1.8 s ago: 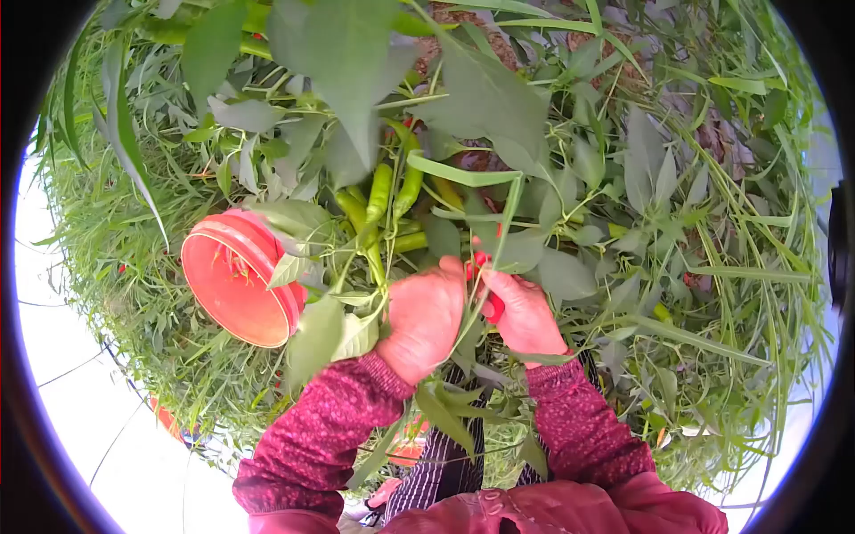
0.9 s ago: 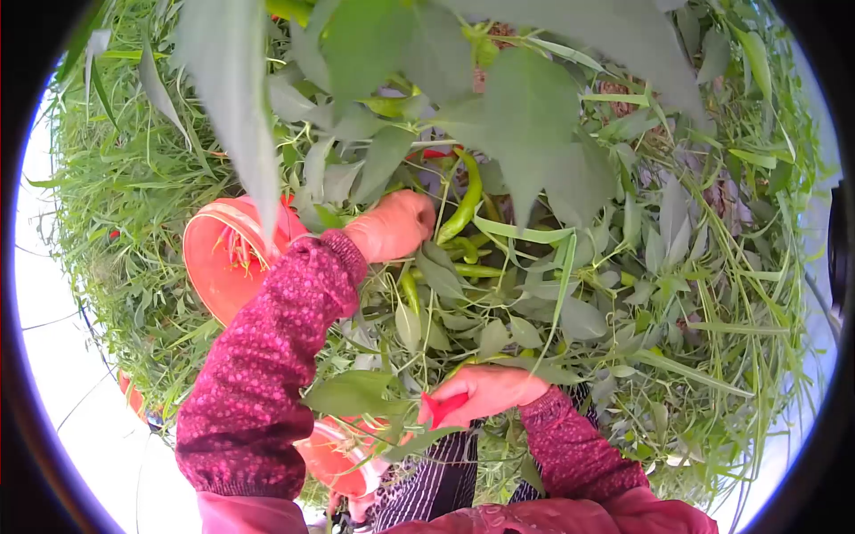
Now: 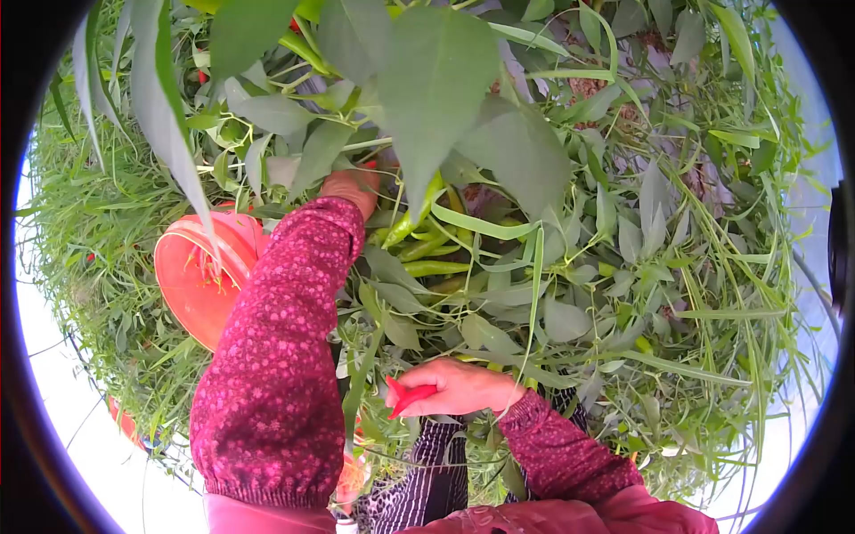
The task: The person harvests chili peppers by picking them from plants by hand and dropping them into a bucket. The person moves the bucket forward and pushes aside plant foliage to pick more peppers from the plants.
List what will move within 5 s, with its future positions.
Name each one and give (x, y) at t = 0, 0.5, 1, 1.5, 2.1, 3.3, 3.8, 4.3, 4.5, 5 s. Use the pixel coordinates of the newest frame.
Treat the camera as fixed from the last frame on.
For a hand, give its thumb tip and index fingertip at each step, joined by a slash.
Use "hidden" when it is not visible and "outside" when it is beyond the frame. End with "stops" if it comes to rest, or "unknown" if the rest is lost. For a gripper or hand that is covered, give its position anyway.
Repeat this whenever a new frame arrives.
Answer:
bunch of red chili peppers: (409, 395) (410, 394) (422, 378) (436, 371) outside hidden hidden hidden hidden hidden
red chili pepper: (392, 163) (374, 193) (340, 203) (359, 467) hidden hidden hidden hidden hidden hidden
leafy pepper plant branch: hidden hidden hidden (324, 6) (324, 6) outside outside hidden hidden hidden
left hand: (360, 175)/(357, 172) (364, 200)/(353, 197) (320, 241)/(313, 221) (408, 425)/(390, 432) (260, 412)/(255, 399) outside outside (466, 4)/outside outside (470, 0)/outside
right hand: (407, 415)/(397, 403) (406, 416)/(397, 405) (413, 394)/(406, 392) (432, 361)/(409, 343) outside/(360, 501) unknown

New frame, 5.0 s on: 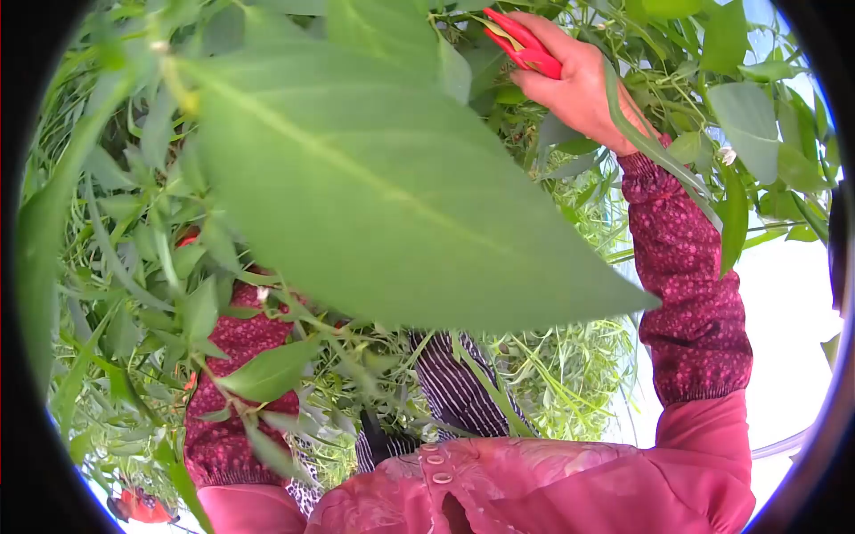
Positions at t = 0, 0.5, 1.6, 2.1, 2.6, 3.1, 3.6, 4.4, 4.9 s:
bunch of red chili peppers: (524, 47) (519, 46) hidden (331, 21) (367, 8) (381, 25) (396, 20) (384, 24) (207, 228)
leafy pepper plant branch: hidden hidden (107, 142) (109, 318) (223, 420) (234, 479) (260, 481) (259, 495) (171, 435)
left hand: (328, 221)/(336, 199) (329, 175)/(335, 156) (217, 155)/(203, 112) (175, 303)/(157, 277) (249, 452)/(219, 430) (269, 471)/(255, 447) (290, 471)/(275, 447) (303, 490)/(273, 463) (187, 427)/(189, 424)
right hand: (523, 76)/(503, 22) (523, 71)/(504, 16) (283, 261)/(270, 222) (332, 16)/(324, 18) (336, 21)/(349, 13) (355, 34)/(363, 39) (365, 28)/(370, 11) (344, 33)/(354, 24) (214, 250)/(200, 217)

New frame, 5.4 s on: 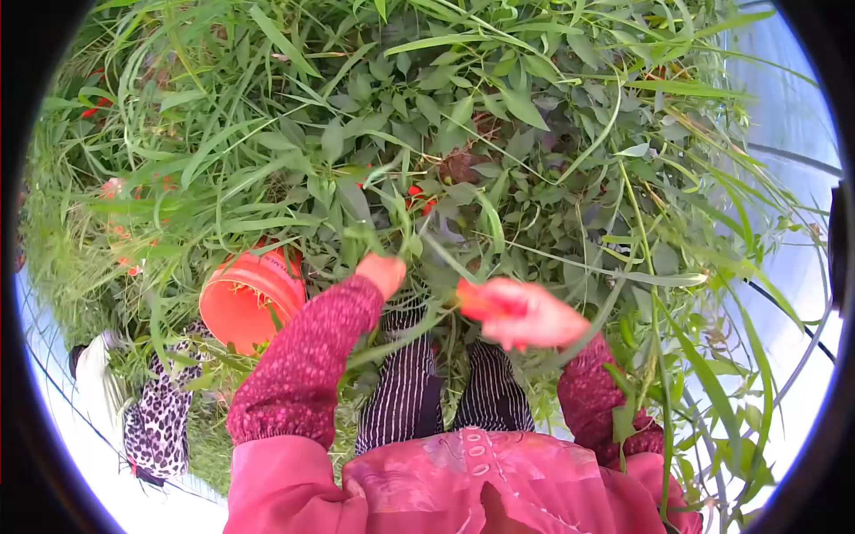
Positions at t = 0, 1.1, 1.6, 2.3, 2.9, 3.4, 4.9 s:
bunch of red chili peppers: (484, 303) (445, 300) (450, 283) (484, 258) (527, 271) (507, 266) (498, 290)
red chili pepper: hidden hidden (370, 180) (445, 229) hidden hidden hidden
red chili pepper: hidden (434, 205) (434, 205) (434, 205) (434, 205) (433, 232) hidden
yellow leaf: hidden hidden hidden (484, 232) (531, 247) (501, 246) (409, 254)
left hand: (392, 271)/(392, 272) (378, 181)/(380, 175) (404, 187)/(398, 183) (404, 248)/(407, 231) (441, 226)/(444, 228) (421, 215)/(419, 214) (405, 251)/(401, 248)
right hand: (485, 330)/(468, 309) (447, 312)/(439, 296) (448, 296)/(443, 280) (476, 250)/(476, 241) (530, 269)/(524, 247) (507, 269)/(488, 249) (498, 297)/(480, 278)

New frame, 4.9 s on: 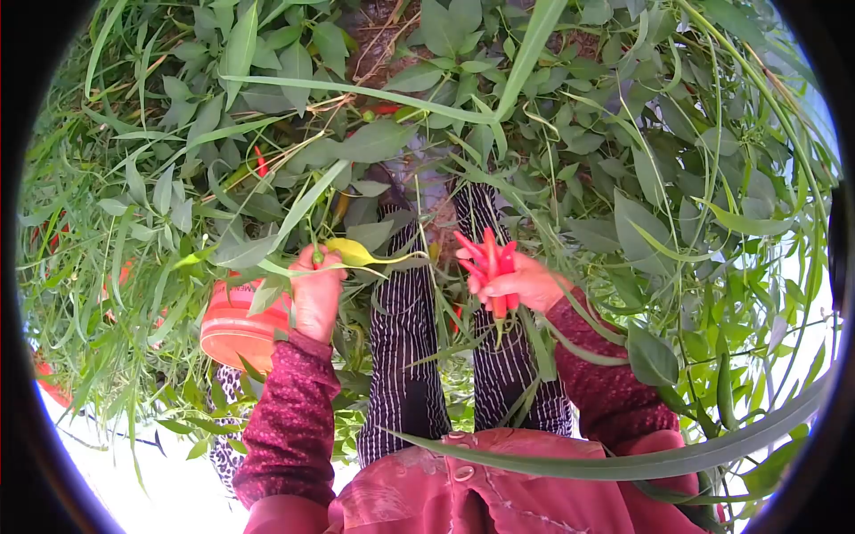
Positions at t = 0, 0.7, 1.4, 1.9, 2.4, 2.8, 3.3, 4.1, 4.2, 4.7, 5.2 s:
bunch of red chili peppers: (492, 271) (465, 260) (460, 272) (480, 255) (506, 216) (499, 183) (538, 200) (490, 240) (484, 241) (474, 212) (488, 240)
red chili pepper: hidden hidden hidden (394, 243) (314, 212) (474, 215) hidden hidden hidden hidden hidden
orange-red chili pepper: hidden hidden (383, 111) (383, 111) (383, 111) (385, 109) (388, 107) (298, 110) (305, 131) (478, 219) (486, 262)
left hand: (342, 251)/(338, 246) (394, 197)/(386, 189) (348, 214)/(343, 204) (351, 222)/(358, 212) (344, 240)/(333, 239) (456, 222)/(444, 211) (370, 107)/(383, 93) (336, 104)/(311, 77) (345, 136)/(319, 101) (469, 262)/(455, 213) (366, 185)/(357, 170)
right hand: (489, 289)/(463, 254) (454, 262)/(444, 245) (448, 274)/(438, 259) (475, 257)/(462, 240) (496, 218)/(497, 194) (490, 181)/(480, 147) (545, 194)/(527, 172) (511, 252)/(458, 216) (504, 252)/(452, 214) (474, 233)/(447, 197) (489, 236)/(468, 207)

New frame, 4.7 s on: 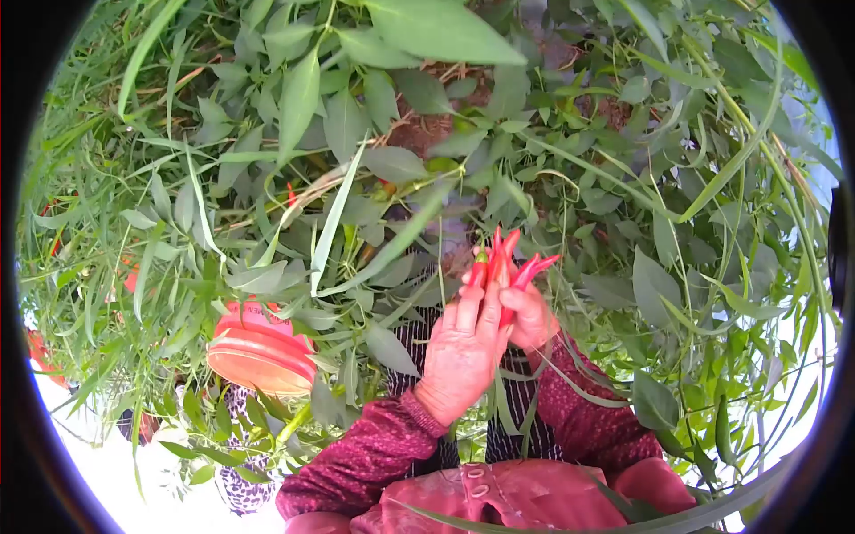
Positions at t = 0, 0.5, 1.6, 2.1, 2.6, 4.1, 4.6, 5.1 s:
orange plastic bucket: (262, 350) (262, 350) (262, 350) (262, 350) (262, 350) (262, 350) (262, 350) (204, 399)
bunch of red chili peppers: (502, 274) (511, 299) (496, 303) (489, 303) (489, 301) (464, 307) (451, 325) (275, 391)
orange-red chili pepper: (502, 278) (504, 315) (492, 316) (488, 316) (487, 314) (472, 322) (469, 334) (335, 387)
red chili pepper: hidden hidden hidden (428, 189) (410, 234) (444, 315) (440, 336) hidden
small red chili pepper: (290, 195) (290, 195) (290, 195) (290, 195) (290, 195) (290, 195) (291, 248) (230, 388)
left hand: (495, 321)/(489, 277) (395, 231)/(388, 215) (368, 220)/(371, 198) (390, 194)/(384, 184) (391, 205)/(387, 193) (276, 251)/(283, 242) (302, 255)/(292, 237) (254, 384)/(257, 378)
right hand: (502, 295)/(477, 256) (513, 296)/(493, 265) (492, 301)/(480, 277) (484, 300)/(472, 281) (484, 297)/(474, 276) (469, 310)/(437, 285) (460, 330)/(429, 300) (265, 403)/(254, 350)

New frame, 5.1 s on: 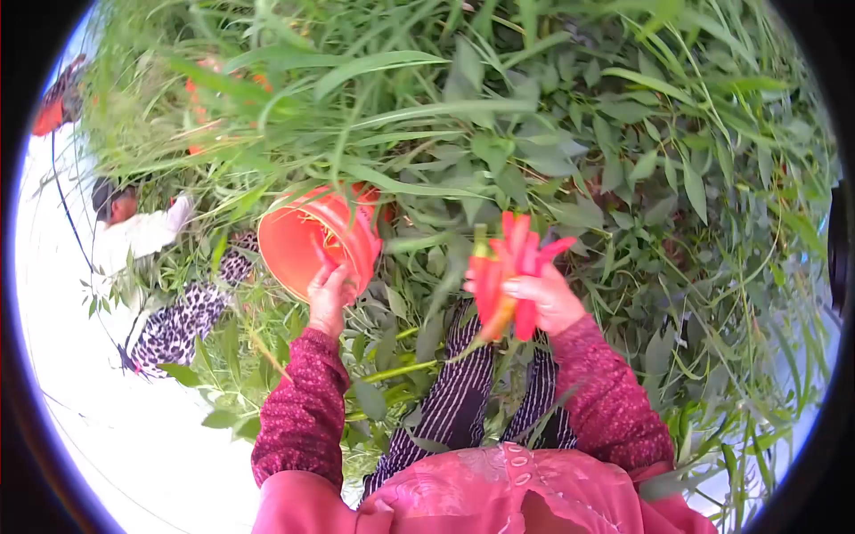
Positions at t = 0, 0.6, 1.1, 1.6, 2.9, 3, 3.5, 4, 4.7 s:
orange plastic bucket: (318, 243) (318, 247) (312, 237) (308, 274) outside outside outside outside outside
left hand: (343, 267)/(347, 264) (322, 299)/(333, 299) (341, 284)/(347, 278) (218, 359)/(215, 312) outside outside outside outside (624, 115)/(624, 111)
right hand: (508, 284)/(490, 242) (385, 290)/(386, 273) (491, 315)/(485, 304) (522, 321)/(518, 311) (548, 304)/(544, 295) (549, 304)/(545, 294) (549, 309)/(544, 300) (555, 297)/(550, 289) (741, 210)/(752, 191)

